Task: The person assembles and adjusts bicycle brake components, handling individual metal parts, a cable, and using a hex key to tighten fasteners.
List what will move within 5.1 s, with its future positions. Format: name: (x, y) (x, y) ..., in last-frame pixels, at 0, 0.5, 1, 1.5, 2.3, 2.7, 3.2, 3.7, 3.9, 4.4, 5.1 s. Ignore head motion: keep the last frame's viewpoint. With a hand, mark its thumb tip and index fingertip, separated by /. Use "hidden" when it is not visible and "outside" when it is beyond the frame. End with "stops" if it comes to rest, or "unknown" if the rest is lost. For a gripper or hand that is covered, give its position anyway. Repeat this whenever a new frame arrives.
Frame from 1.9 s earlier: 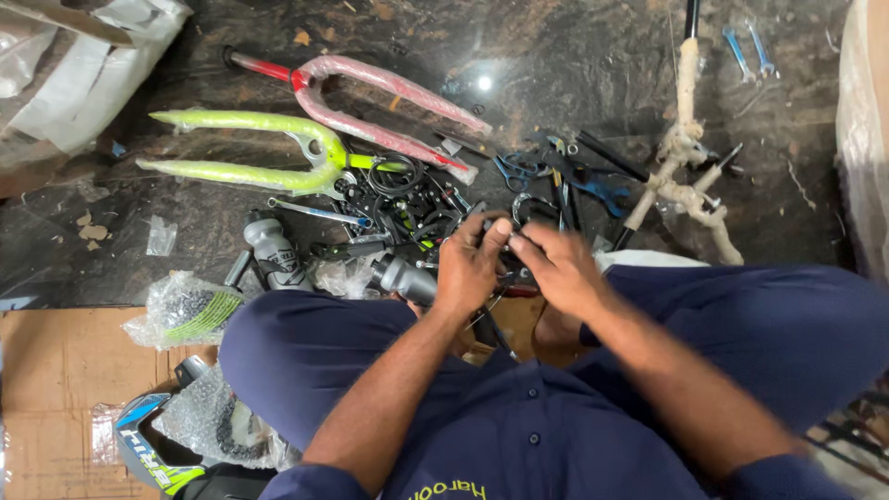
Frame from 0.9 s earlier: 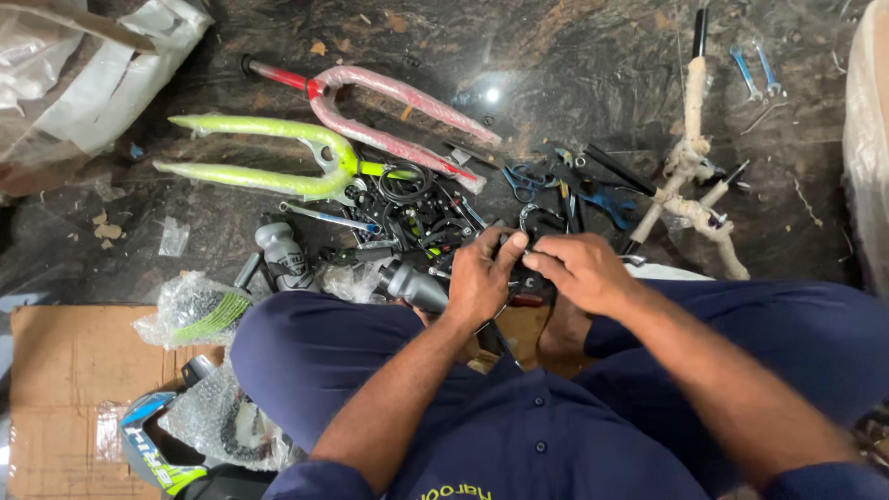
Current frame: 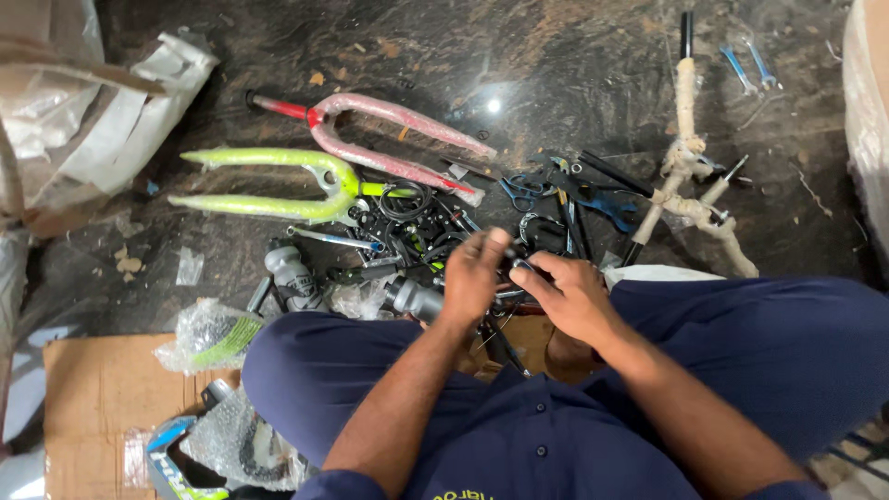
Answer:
black bicycle brake caliper: (508, 258) (514, 239) (510, 265) (518, 260) (521, 265) (519, 266) (526, 265) (516, 248) (516, 242) (504, 235) (507, 246)
silver L-shaped socket wrench with blue band: (583, 268) (570, 283) (629, 298) (547, 280) (582, 295) (579, 291) (562, 282) (581, 277) (555, 268) (598, 194) hidden
left hand: (502, 232)/(511, 241) (462, 220)/(467, 230) (520, 274)/(493, 249) (520, 297)/(504, 265) (532, 308)/(516, 264) (525, 305)/(516, 259) (541, 311)/(534, 239) (499, 238)/(516, 239) (497, 234)/(521, 241) (512, 243)/(517, 245) (510, 241)/(507, 242)
right hand: (523, 268)/(530, 270) (534, 259)/(536, 258) (541, 289)/(558, 280) (528, 279)/(536, 295) (532, 280)/(534, 269) (534, 289)/(526, 274) (529, 275)/(533, 246) (554, 277)/(576, 265) (538, 287)/(558, 280) (524, 263)/(535, 261) (517, 265)/(521, 264)

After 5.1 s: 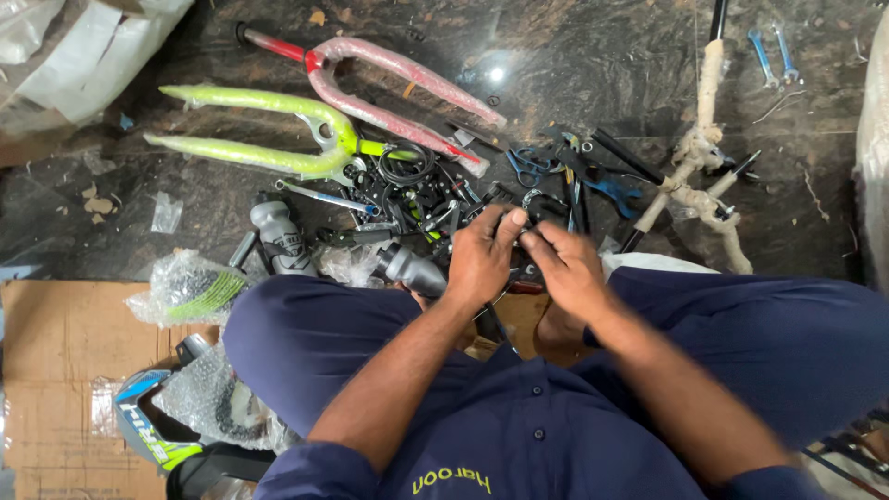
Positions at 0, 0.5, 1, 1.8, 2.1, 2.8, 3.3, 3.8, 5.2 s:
black bicycle brake caliper: (517, 219) (515, 213) (519, 213) (525, 222) (526, 228) (522, 217) (539, 227) (522, 217) (511, 237)
silver L-shaped socket wrench with blue band: hidden hidden (619, 229) (636, 214) (544, 251) (567, 222) (578, 244) (581, 214) (590, 229)
left hand: (522, 214)/(517, 215) (521, 212)/(517, 215) (521, 211)/(516, 212) (536, 219)/(529, 218) (529, 213)/(524, 221) (503, 197)/(508, 214) (477, 177)/(462, 165) (512, 204)/(493, 176) (519, 216)/(517, 233)
right hand: (525, 239)/(528, 239) (524, 234)/(531, 228) (533, 238)/(534, 232) (542, 251)/(559, 250) (529, 272)/(546, 251) (532, 217)/(543, 193) (541, 226)/(541, 216) (554, 214)/(566, 225) (533, 265)/(582, 238)

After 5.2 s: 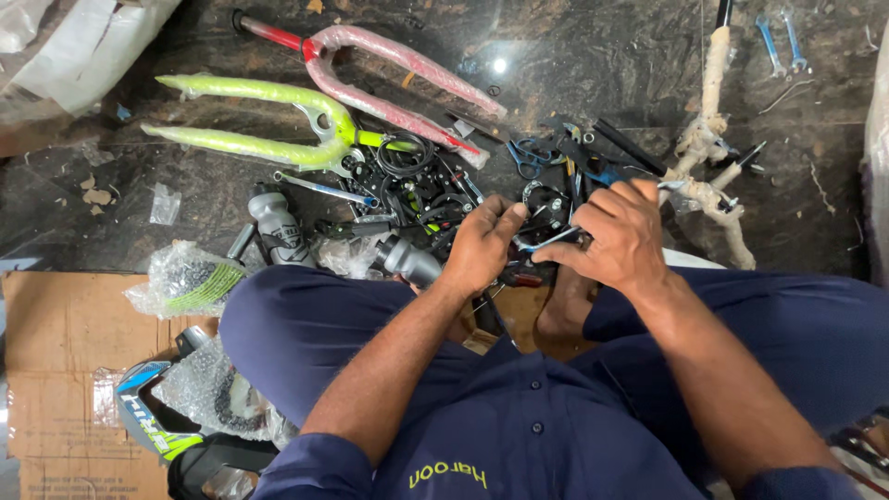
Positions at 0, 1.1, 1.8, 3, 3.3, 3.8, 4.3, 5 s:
black bicycle brake caliper: (511, 229) (512, 210) (520, 216) (462, 168) (468, 152) (446, 148) (441, 138) (442, 141)
silver L-shaped socket wrench with blue band: (590, 222) (569, 228) (592, 210) (514, 310) stops
pliers with pink handles: (522, 276) (522, 276) (522, 276) hidden hidden hidden (516, 263) (529, 242)
left hand: (519, 208)/(517, 225) (509, 189)/(504, 213) (520, 198)/(511, 220) (467, 172)/(453, 156) (475, 189)/(428, 125) (456, 178)/(407, 133) (449, 166)/(400, 122) (452, 161)/(413, 123)
right hand: (533, 258)/(583, 231) (526, 230)/(567, 240) (536, 245)/(584, 215) (494, 267)/(495, 264) (492, 266)/(498, 270) (504, 280)/(505, 267) (502, 242)/(497, 240) (545, 273)/(548, 278)

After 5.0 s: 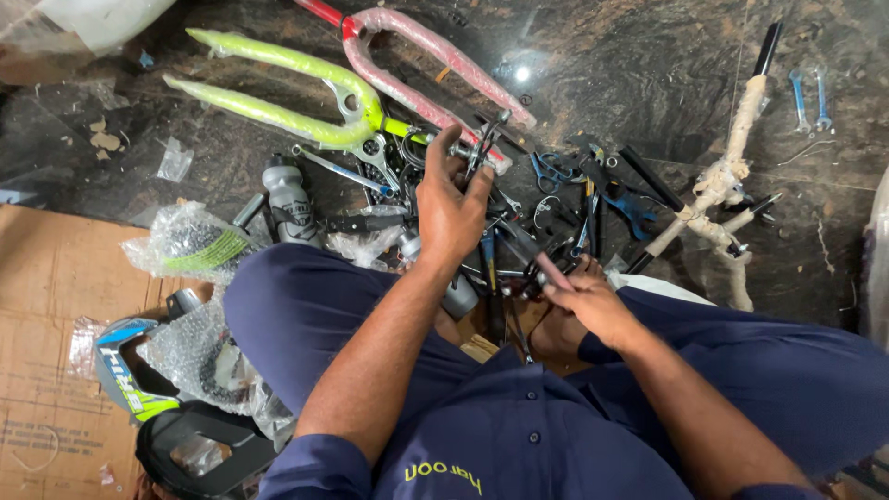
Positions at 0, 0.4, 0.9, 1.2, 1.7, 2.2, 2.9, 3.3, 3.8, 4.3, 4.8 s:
black bicycle brake caliper: (479, 150) (494, 158) (543, 236) (530, 231) (519, 216) (529, 228) (535, 229) (536, 229) (537, 229) (523, 226) (520, 193)
pliers with pink handles: (542, 260) (586, 230) (581, 219) (646, 210) (612, 202) (531, 259) (531, 259) (531, 259) (531, 259) (531, 259) (527, 250)
left hand: (486, 171)/(453, 127) (500, 179)/(491, 144) (558, 257)/(567, 237) (543, 271)/(553, 257) (529, 222)/(519, 187) (530, 226)/(529, 208) (535, 238)/(532, 221) (535, 237)/(531, 224) (536, 238)/(534, 220) (530, 227)/(527, 211) (521, 205)/(511, 165)
right hand: (551, 291)/(552, 297) (566, 269)/(573, 258) (556, 257)/(568, 259) (612, 263)/(625, 219) (574, 235)/(584, 229) (566, 217)/(559, 213) (554, 236)/(551, 216) (554, 236)/(553, 227) (555, 232)/(558, 219) (553, 233)/(553, 214) (526, 264)/(532, 262)

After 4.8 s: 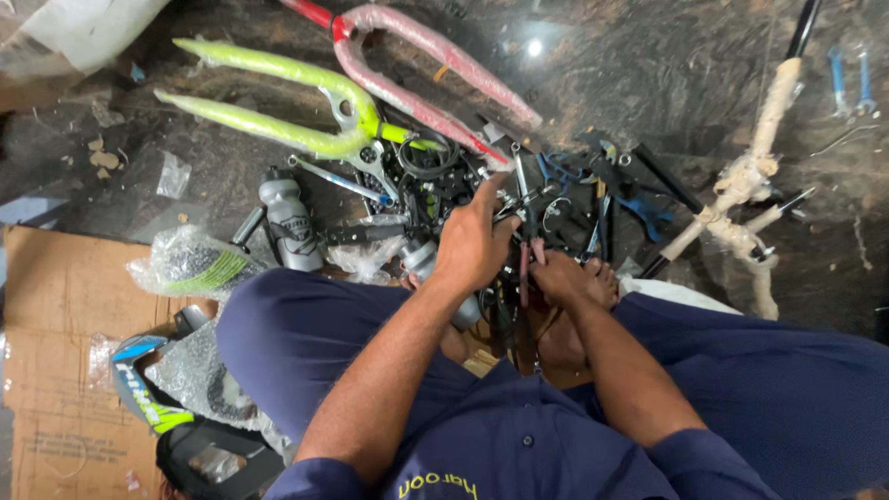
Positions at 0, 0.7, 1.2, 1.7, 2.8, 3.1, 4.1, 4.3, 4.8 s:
black bicycle brake caliper: (517, 206) (518, 198) (517, 198) (539, 261) (514, 248) (559, 294) (480, 273) (482, 253) (461, 299)
pliers with pink handles: (532, 253) (576, 239) (570, 239) (621, 251) (599, 302) (600, 289) (573, 318) (577, 312) (557, 337)
left hand: (518, 219)/(507, 176) (514, 210)/(508, 176) (515, 210)/(507, 177) (551, 286)/(546, 243) (533, 200)/(521, 218) (595, 412)/(570, 362) (514, 219)/(504, 240) (492, 193)/(450, 217) (502, 233)/(496, 253)
right hand: (532, 266)/(539, 263) (564, 259)/(575, 252) (560, 259)/(575, 245) (605, 283)/(614, 239) (590, 345)/(592, 302) (580, 329)/(581, 297) (568, 357)/(570, 329) (570, 353)/(573, 315) (559, 366)/(560, 331)

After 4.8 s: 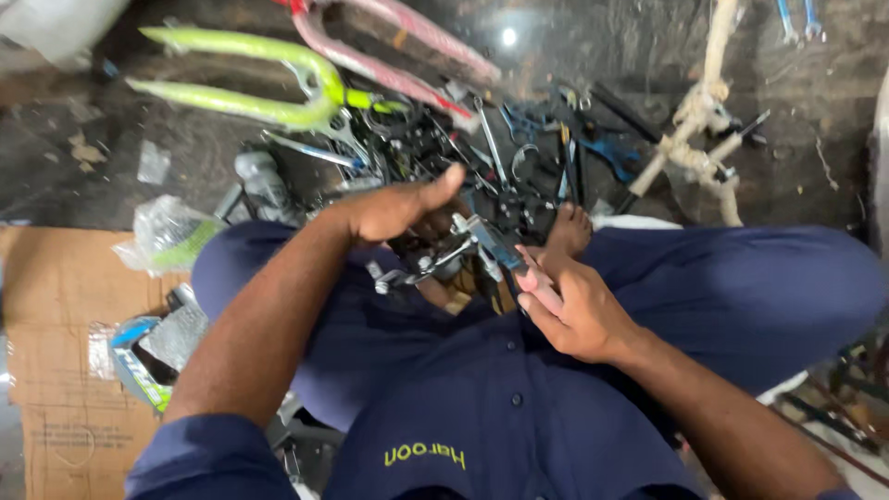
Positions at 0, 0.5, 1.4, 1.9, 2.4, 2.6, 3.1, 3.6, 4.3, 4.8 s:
black bicycle brake caliper: (431, 250) (432, 208) (267, 198) (305, 236) (298, 220) stops
pliers with pink handles: (517, 267) (524, 258) (533, 194) (433, 178) (491, 141) (513, 120) (565, 186) (572, 170) (527, 226) (528, 234)
black bicycle brake caliper: hidden (481, 221) (481, 221) (441, 197) (453, 176) (456, 162) (416, 216) (432, 233) (445, 222) (440, 229)
left hand: (456, 173)/(461, 203) (431, 164)/(406, 164) (274, 179)/(268, 178) (312, 235)/(301, 223) (176, 199)/(172, 190) (382, 206)/(339, 148) (439, 231)/(467, 180) (428, 206)/(477, 212) (466, 267)/(465, 188) (455, 240)/(476, 198)
right hand: (528, 303)/(526, 268) (529, 297)/(532, 256) (522, 225)/(543, 206) (442, 189)/(451, 180) (491, 166)/(500, 133) (492, 149)/(511, 112) (535, 224)/(562, 208) (524, 207)/(561, 179) (522, 262)/(528, 231) (523, 271)/(528, 237)

